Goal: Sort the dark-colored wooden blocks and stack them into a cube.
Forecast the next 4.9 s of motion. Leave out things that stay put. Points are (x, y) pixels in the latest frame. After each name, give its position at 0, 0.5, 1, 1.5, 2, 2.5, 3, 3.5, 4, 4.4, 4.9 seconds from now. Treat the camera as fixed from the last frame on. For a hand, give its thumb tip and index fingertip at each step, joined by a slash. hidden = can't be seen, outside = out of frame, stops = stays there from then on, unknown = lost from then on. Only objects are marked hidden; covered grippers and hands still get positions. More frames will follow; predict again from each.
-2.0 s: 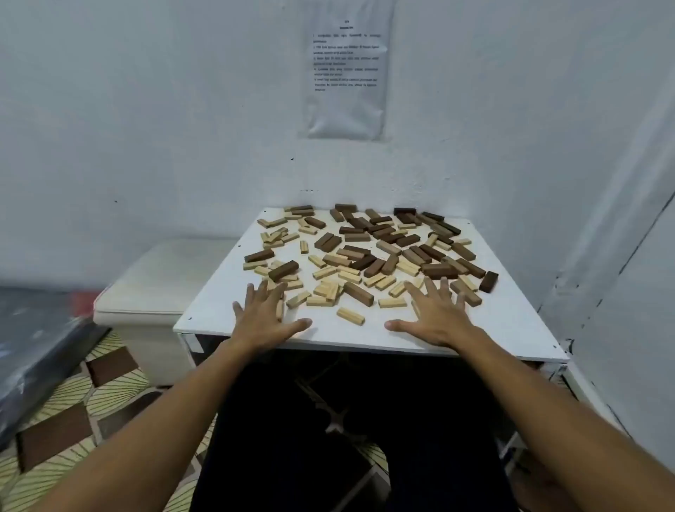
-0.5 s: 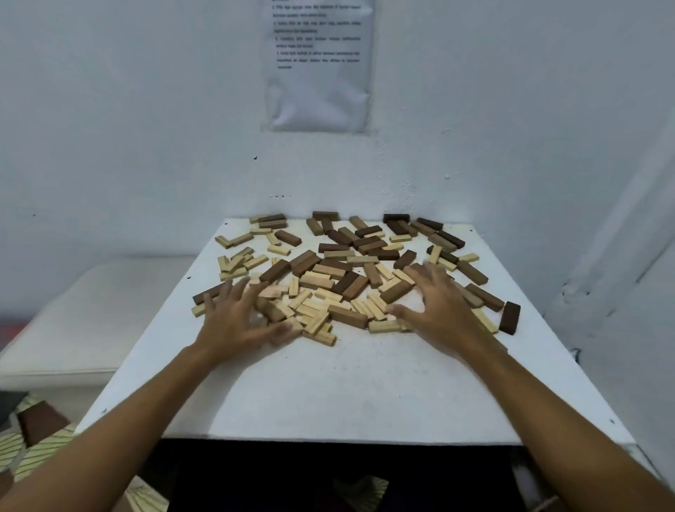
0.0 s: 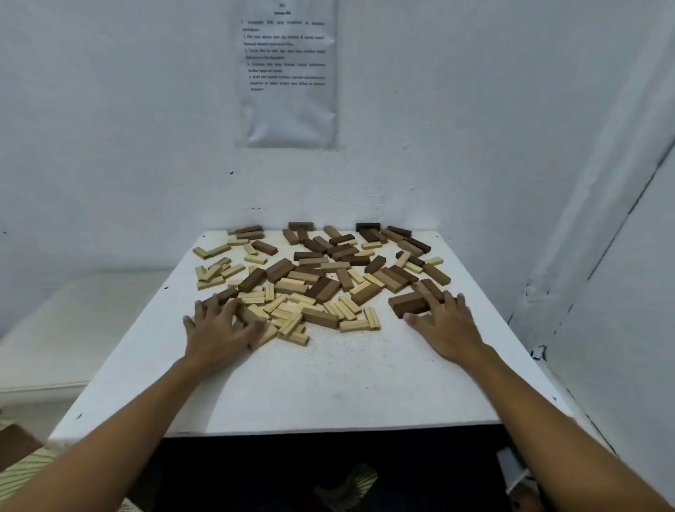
pile of light and dark wooden blocks: (322, 277) (322, 279) (326, 298) (321, 291) (327, 286) (327, 294) (321, 293) (314, 284) (313, 271) (313, 263) (310, 262)
left hand: (263, 320)/(241, 302) (277, 297)/(263, 280) (235, 258)/(211, 250) (274, 241)/(264, 240) (278, 236)/(272, 233) (314, 238)/(307, 228) (257, 283)/(243, 267) (290, 281)/(283, 257) (310, 323)/(303, 298) (302, 273)/(300, 273) (293, 349)/(304, 286)
right hand: (406, 313)/(420, 282) (373, 300)/(382, 287) (385, 249)/(396, 237) (359, 244)/(359, 238) (360, 236)/(369, 244) (341, 235)/(354, 234) (388, 273)/(412, 261) (343, 275)/(347, 255) (357, 305)/(367, 285) (336, 261)/(344, 254) (348, 339)/(334, 280)

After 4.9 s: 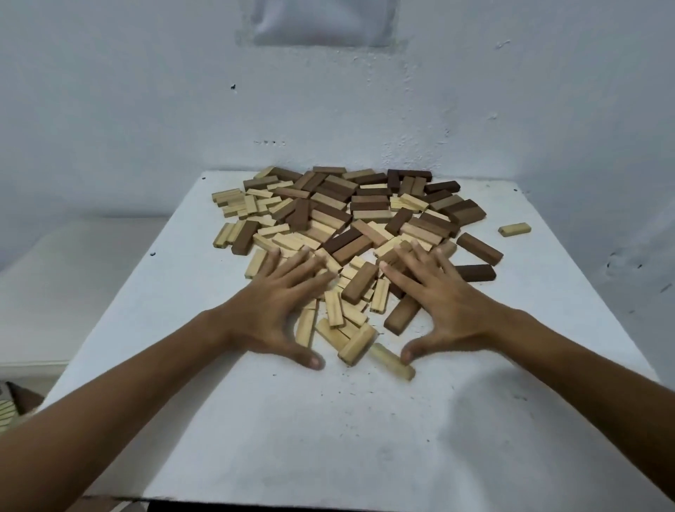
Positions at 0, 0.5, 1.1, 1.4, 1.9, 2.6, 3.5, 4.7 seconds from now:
pile of light and dark wooden blocks: (348, 234) (347, 220) (348, 223) (352, 223) (344, 228) (348, 231) (348, 222) (346, 206)
left hand: (322, 360)/(337, 265) (341, 306)/(335, 263) (250, 205)/(220, 200) (295, 191)/(278, 188) (279, 228)/(251, 222) (343, 246)/(343, 208) (327, 210)/(314, 208) (335, 277)/(323, 219)
right hand: (401, 356)/(381, 261) (379, 285)/(376, 245) (447, 209)/(476, 197) (406, 195)/(415, 189) (434, 238)/(457, 225) (365, 227)/(364, 189) (388, 193)/(403, 200) (375, 264)/(374, 222)

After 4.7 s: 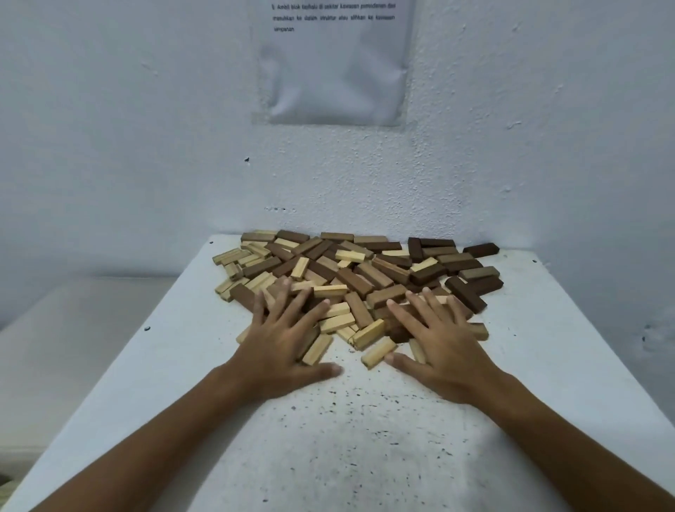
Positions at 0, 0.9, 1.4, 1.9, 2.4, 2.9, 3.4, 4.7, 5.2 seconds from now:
pile of light and dark wooden blocks: (353, 285) (354, 281) (356, 280) (355, 284) (352, 300) stops
brown wooden block: hidden hidden hidden hidden (329, 432) (371, 413) (294, 487) outside outside
brown wooden block: hidden hidden hidden hidden (388, 420) (397, 421) (339, 500) outside outside
dark brown wooden block: hidden hidden hidden hidden (405, 382) (414, 368) (369, 499) outside outside
left hand: (340, 365)/(328, 295) (361, 296)/(360, 267) (364, 287)/(357, 275) (364, 308)/(357, 279) (336, 459)/(342, 405) (403, 439)/(396, 382) outside/(345, 444) outside/(329, 481) outside/(331, 507)
right hand: (385, 352)/(384, 299) (382, 272)/(380, 242) (369, 272)/(376, 250) (376, 291)/(374, 275) (365, 392)/(366, 374) (418, 376)/(416, 348) (370, 500)/outside outside/(340, 477) outside/(329, 488)

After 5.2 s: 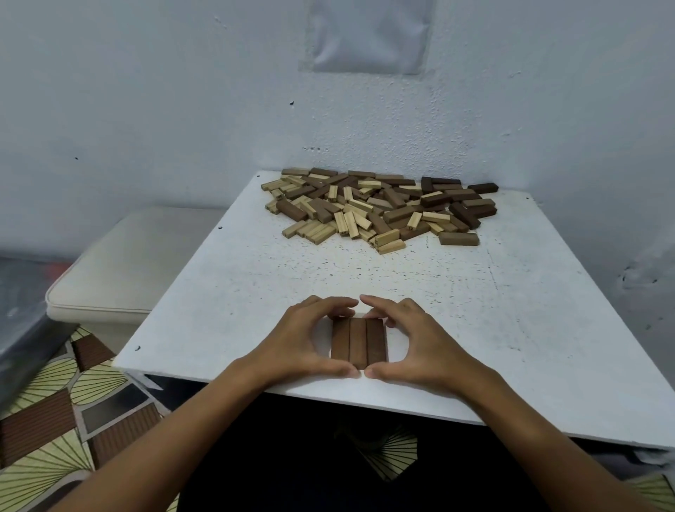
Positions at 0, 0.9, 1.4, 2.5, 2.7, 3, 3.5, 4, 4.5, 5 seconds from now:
tan-brown wooden block: hidden hidden (463, 234) (456, 250) (431, 266) (402, 271) (401, 276) (397, 269) (409, 263) (407, 264)
brown wooden block: hidden hidden hidden (463, 237) (454, 262) (413, 285) (410, 283) (407, 280) stops
dark brown wooden block: hidden hidden hidden (476, 232) (472, 260) (431, 290) (424, 288) (417, 290) (408, 291) (405, 291)
left hand: (360, 371)/(361, 301) (360, 373)/(360, 310) (366, 321)/(365, 291) (451, 270)/(452, 259) (421, 276)/(421, 275) (412, 292)/(405, 273) (411, 298)/(414, 265) (411, 297)/(411, 257) (400, 275)/(413, 243) (369, 223)/(377, 225)
right hand: (365, 372)/(360, 293) (366, 373)/(356, 297) (378, 334)/(374, 276) (468, 254)/(471, 234) (460, 281)/(461, 266) (418, 302)/(417, 282) (420, 304)/(416, 271) (420, 292)/(417, 272) (426, 266)/(421, 260) (450, 237)/(439, 228)

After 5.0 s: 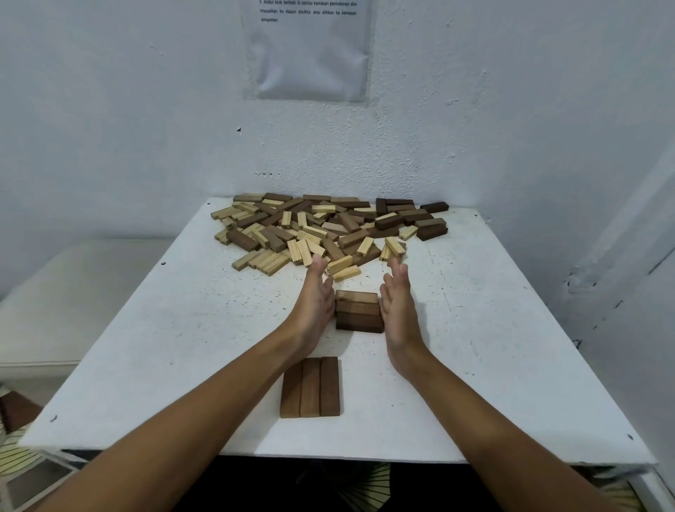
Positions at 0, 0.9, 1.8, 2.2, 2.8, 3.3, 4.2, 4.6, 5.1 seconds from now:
tan-brown wooden block: (356, 297) (358, 297) (358, 297) (358, 298) (358, 298) (326, 331) (311, 360) stops
brown wooden block: (358, 308) (358, 308) (357, 307) (358, 308) (358, 308) (326, 343) (310, 376) stops
dark brown wooden block: (360, 322) (356, 322) (357, 322) (358, 323) (357, 321) (325, 360) (310, 397) stops
left hand: (317, 255)/(328, 254) (321, 256)/(336, 256) (321, 253)/(337, 251) (345, 322)/(346, 273) (346, 326)/(345, 273) (310, 374)/(314, 303) (296, 414)/(290, 338) (294, 413)/(294, 341) (294, 392)/(295, 337)
right hand: (399, 265)/(390, 254) (395, 269)/(397, 253) (400, 264)/(402, 252) (372, 323)/(376, 272) (366, 331)/(379, 265) (340, 369)/(346, 288) (328, 406)/(328, 319) (328, 408)/(329, 315) (327, 407)/(332, 313)

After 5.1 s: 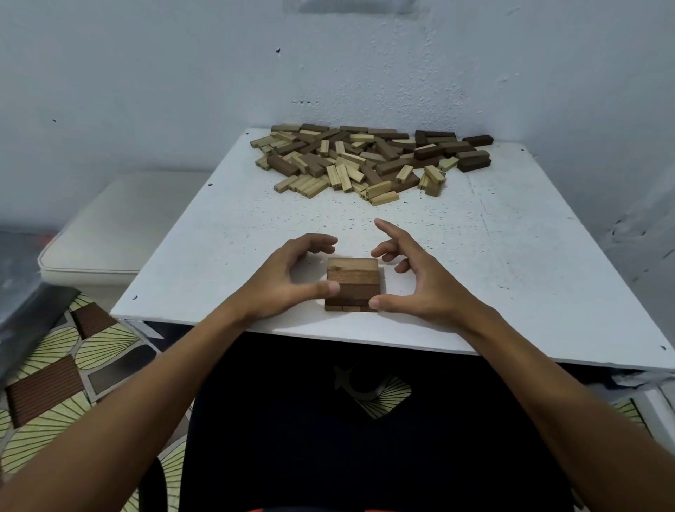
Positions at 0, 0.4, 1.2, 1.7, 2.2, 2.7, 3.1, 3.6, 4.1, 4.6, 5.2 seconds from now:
pile of light and dark wooden blocks: (365, 159) (365, 159) (365, 151) (368, 150) (368, 141) stops
brown wooden block: hidden hidden hidden hidden (380, 175) (367, 216) (366, 219) (376, 221) (383, 230) (383, 228) (384, 223)
brown wooden block: hidden hidden (405, 164) (401, 173) (416, 198) (416, 233) (411, 244) (413, 236) (396, 240) (398, 233) (399, 227)
brown wooden block: hidden hidden (415, 171) (412, 177) (434, 192) (433, 198) (434, 201) (434, 205) (423, 220) (417, 219) (416, 220)
pair of light wooden blocks: hidden (385, 191) (385, 191) (385, 191) (396, 207) (396, 203) (388, 193) (402, 183) stops
left hand: (339, 284)/(339, 242) (354, 220)/(351, 203) (410, 175)/(405, 154) (371, 179)/(378, 172) (381, 177)/(380, 171) (373, 218)/(372, 211) (363, 216)/(373, 208) (375, 231)/(380, 212) (381, 246)/(388, 217) (397, 250)/(403, 208) (398, 243)/(403, 199)
right hand: (368, 300)/(375, 221) (383, 231)/(391, 188) (424, 164)/(427, 152) (408, 180)/(406, 167) (423, 203)/(412, 185) (424, 236)/(412, 220) (393, 217)/(379, 202) (415, 235)/(414, 195) (402, 240)/(401, 213) (410, 242)/(407, 201) (409, 248)/(412, 195)

